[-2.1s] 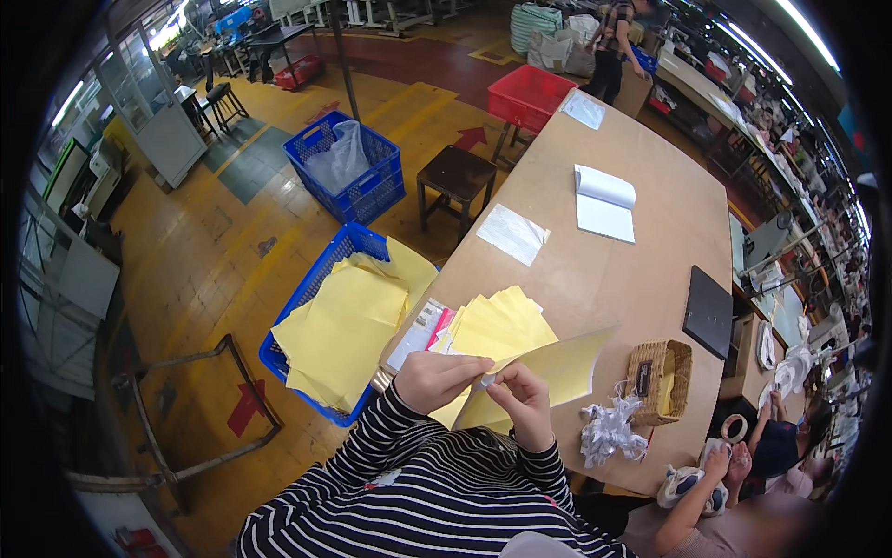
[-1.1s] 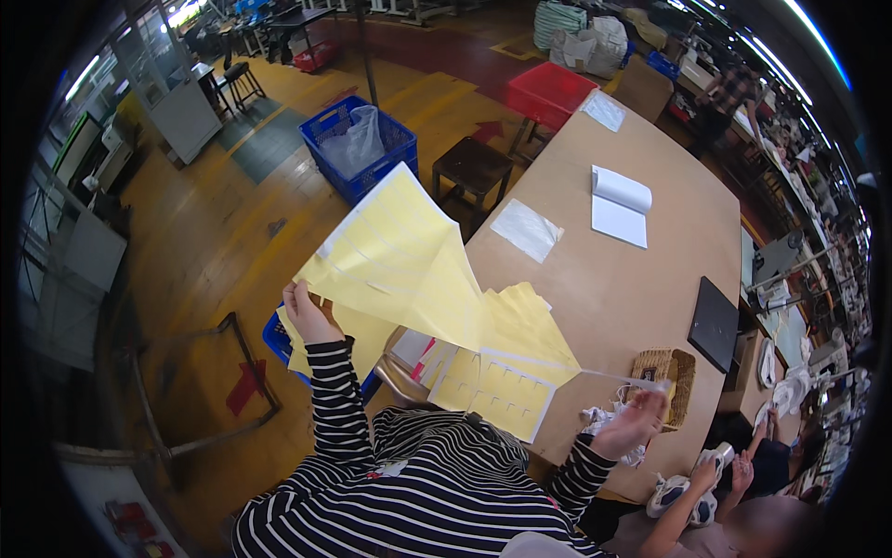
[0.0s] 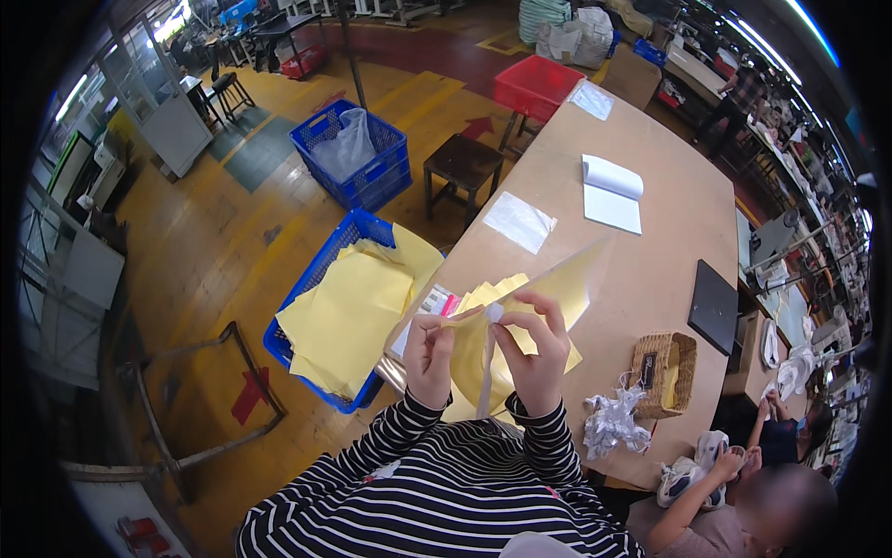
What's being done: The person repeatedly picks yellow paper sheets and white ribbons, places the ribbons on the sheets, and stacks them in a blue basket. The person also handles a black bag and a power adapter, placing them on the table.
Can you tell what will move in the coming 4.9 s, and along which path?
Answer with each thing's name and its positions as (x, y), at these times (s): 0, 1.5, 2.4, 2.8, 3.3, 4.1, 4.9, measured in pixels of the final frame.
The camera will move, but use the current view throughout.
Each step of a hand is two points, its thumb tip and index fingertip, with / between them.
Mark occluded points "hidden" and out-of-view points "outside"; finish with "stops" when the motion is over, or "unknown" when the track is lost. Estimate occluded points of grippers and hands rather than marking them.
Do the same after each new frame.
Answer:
yellow backing sheet: (516, 314) (464, 323) (407, 312) (470, 316) (488, 302) (524, 315) (463, 292)
white sticker trim strip: (489, 349) (487, 341) (519, 331) (531, 342) (532, 327) (578, 320) (606, 316)
left hand: (446, 328)/(447, 326) (388, 281)/(397, 278) (278, 265)/(287, 262) (383, 290)/(393, 292) (402, 298)/(392, 257) (424, 263)/(427, 262) (330, 243)/(337, 237)
right hand: (497, 328)/(506, 318) (490, 372)/(488, 363) (543, 377)/(544, 375) (535, 357)/(547, 343) (524, 326)/(536, 325) (587, 345)/(594, 345) (687, 368)/(679, 359)

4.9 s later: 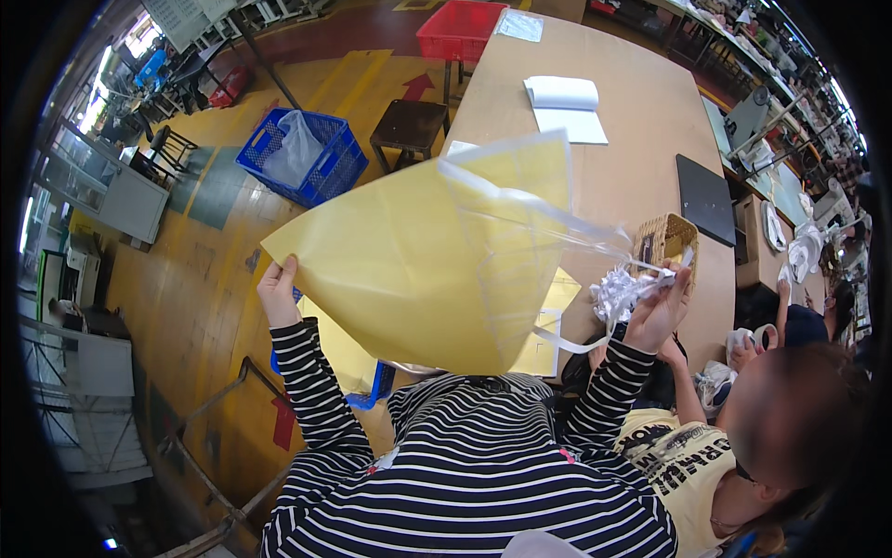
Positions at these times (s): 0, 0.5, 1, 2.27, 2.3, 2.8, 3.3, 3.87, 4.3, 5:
yellow backing sheet: (432, 258) (388, 269) (375, 291) (399, 310) (400, 310) (380, 298) (350, 300) (337, 325) (335, 343) (343, 320)
white sticker trim strip: (585, 240) (583, 264) (453, 237) (501, 264) (504, 264) (517, 252) (533, 257) (546, 262) (561, 273) (670, 266)
left hand: (286, 257)/(293, 248) (251, 286)/(255, 278) (293, 310)/(301, 308) (378, 328)/(389, 292) (375, 331)/(386, 295) (329, 330)/(334, 297) (280, 340)/(276, 307) (259, 358)/(252, 326) (266, 355)/(264, 328) (298, 324)/(288, 310)
right hand: (689, 275)/(678, 268) (675, 252)/(666, 237) (443, 221)/(452, 211) (550, 249)/(553, 242) (555, 248)/(559, 241) (598, 234)/(606, 233) (646, 246)/(654, 244) (664, 234)/(669, 233) (683, 233)/(690, 230) (675, 271)/(691, 257)

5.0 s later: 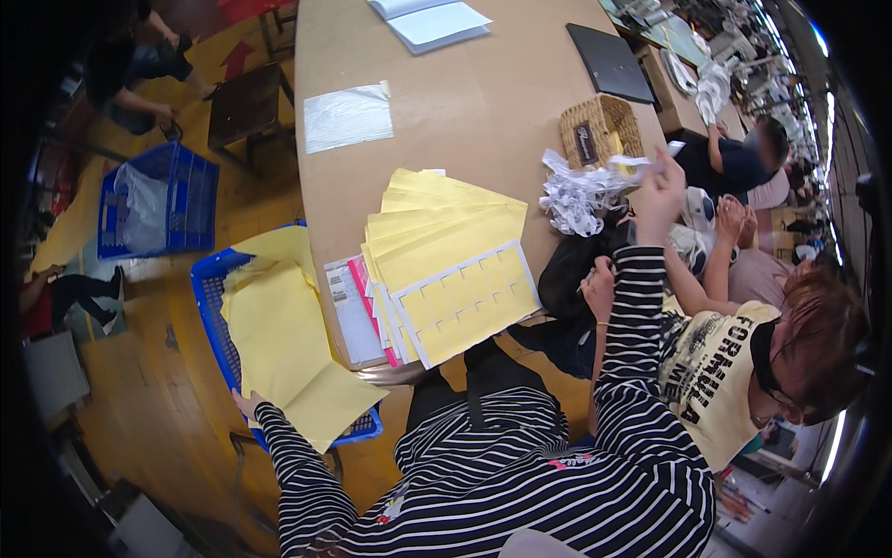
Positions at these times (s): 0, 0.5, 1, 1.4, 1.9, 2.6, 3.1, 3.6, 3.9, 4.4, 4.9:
yellow backing sheet: (290, 356) (279, 333) stops
tangled bundle of white strips: (580, 195) (564, 187) (572, 188) (583, 119) (571, 171) (551, 174) (445, 288) (435, 344) (362, 286) (457, 361) (443, 340)
stack of yellow label sheets: (449, 262) (448, 263) (447, 264) (464, 261) (475, 255) (347, 152) (365, 142) stops
left hand: (255, 392)/(237, 385) (391, 291)/(347, 280) (393, 296)/(347, 278) (400, 270)/(381, 260) (434, 244)/(424, 229) (305, 190)/(296, 199) (439, 331)/(409, 259) (401, 352)/(386, 296) (359, 305)/(333, 263) (417, 367)/(391, 299) (417, 372)/(410, 319)
right hand: (641, 169)/(656, 150) (557, 207)/(583, 184) (565, 198)/(576, 185) (585, 148)/(624, 133) (581, 198)/(610, 183) (567, 200)/(598, 185) (474, 312)/(480, 299) (476, 381)/(484, 364) (522, 391)/(517, 383) (490, 385)/(492, 378) (459, 354)/(470, 345)

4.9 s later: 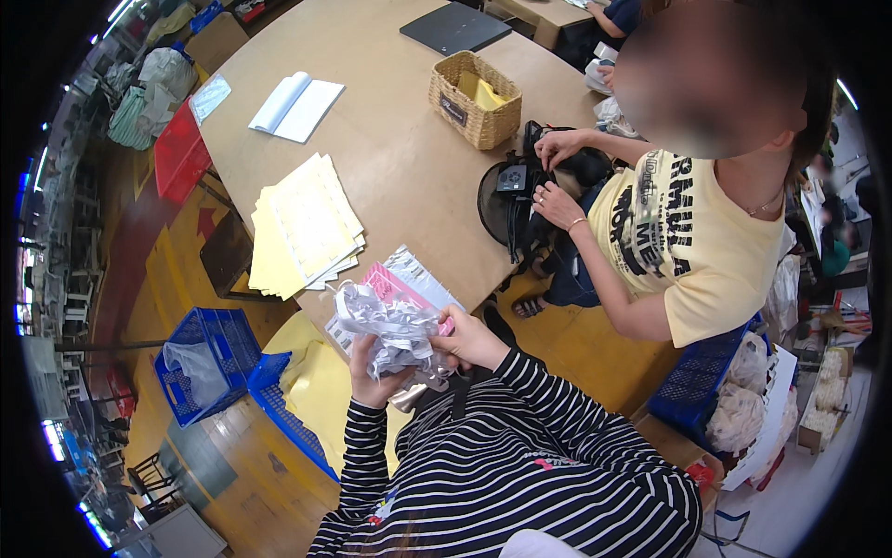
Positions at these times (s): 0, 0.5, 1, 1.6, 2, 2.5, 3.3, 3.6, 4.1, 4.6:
tangled bundle of white strips: (390, 331) (364, 240) (392, 141) (398, 150) stops
black mesh zip bag: (516, 206) (516, 206) (516, 206) (525, 231) (488, 235) (471, 243) stops
small black electronic box with fan: (511, 179) (511, 179) (511, 179) (511, 179) (511, 179) (467, 214) (466, 216) (467, 219) (472, 218) (469, 210)
left hand: (411, 370)/(377, 330) (377, 268)/(336, 245) (413, 154)/(372, 153) (448, 217)/(431, 211) (438, 236)/(438, 230) (454, 234)/(453, 238) (455, 240)/(456, 240) (454, 239)/(455, 239) (459, 238)/(459, 238) (460, 235)/(462, 236)
right hand: (431, 338)/(442, 326) (475, 285)/(471, 287) (544, 245)/(542, 242) (544, 204)/(562, 201) (515, 219)/(529, 221) (482, 214)/(468, 193) (485, 192)/(480, 188) (484, 200)/(480, 197) (485, 199)/(479, 195) (476, 187)/(464, 178)

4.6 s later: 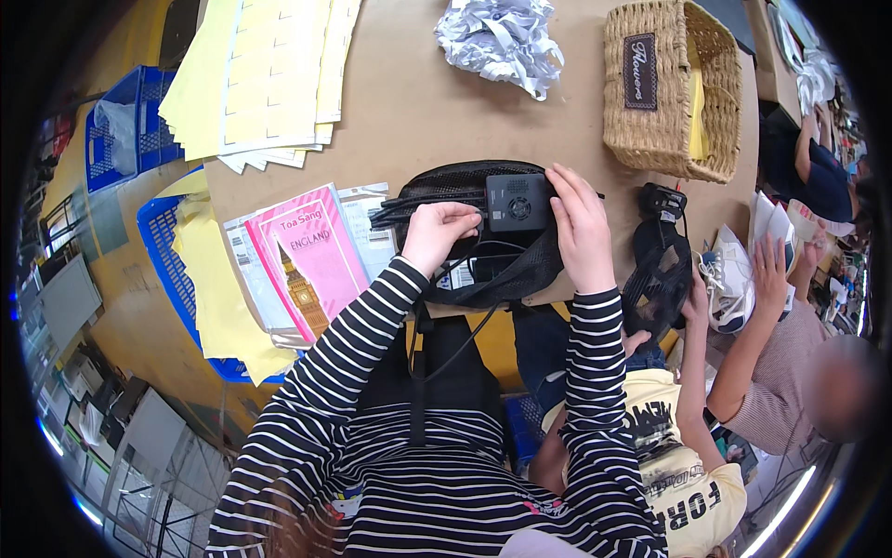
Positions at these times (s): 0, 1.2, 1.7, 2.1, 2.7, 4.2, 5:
black mesh zip bag: (484, 234) (482, 235) (476, 235) (489, 238) (417, 244) (420, 236) (431, 220)
small black electronic box with fan: (516, 202) (497, 215) (513, 225) (525, 215) stops
black battery pack with barcode label: (464, 273) (464, 273) (464, 273) (464, 273) (464, 273) (446, 235) (457, 184)
left hand: (476, 218)/(478, 213) (454, 215)/(458, 208) (410, 178)/(401, 180) (439, 191)/(432, 176) (421, 306)/(411, 293) (417, 257)/(427, 243) (434, 218)/(417, 203)
right hand: (554, 200)/(553, 171) (486, 236)/(482, 175) (531, 236)/(497, 190) (565, 229)/(605, 205) (467, 194)/(443, 176) (492, 263)/(510, 244) (534, 266)/(544, 253)

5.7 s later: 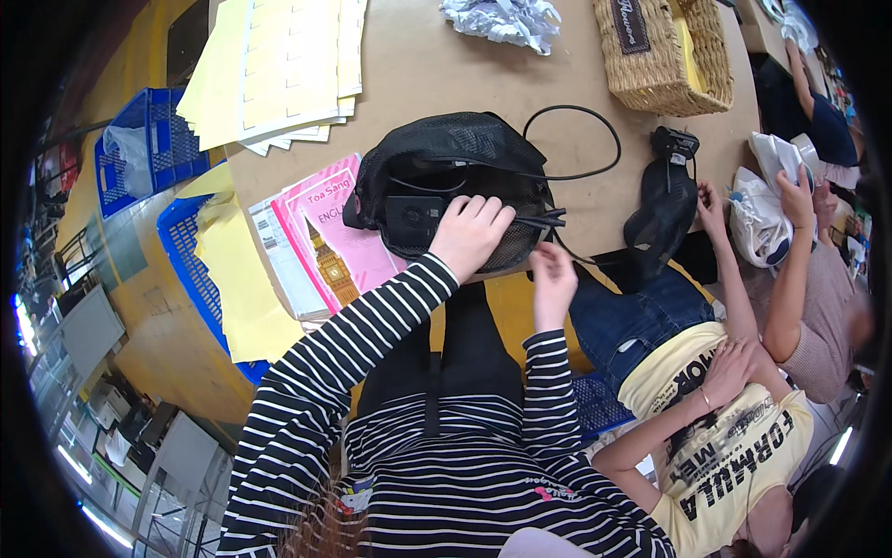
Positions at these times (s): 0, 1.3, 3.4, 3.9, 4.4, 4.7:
left hand: (498, 230)/(506, 213) (488, 201)/(502, 169) (351, 231)/(347, 224) (340, 229)/(338, 222) (383, 231)/(377, 224) (364, 233)/(357, 227)
right hand: (536, 248)/(544, 241) (544, 174)/(548, 166) (372, 227)/(374, 223) (397, 236)/(400, 230) (396, 234)/(403, 229) (448, 224)/(453, 220)

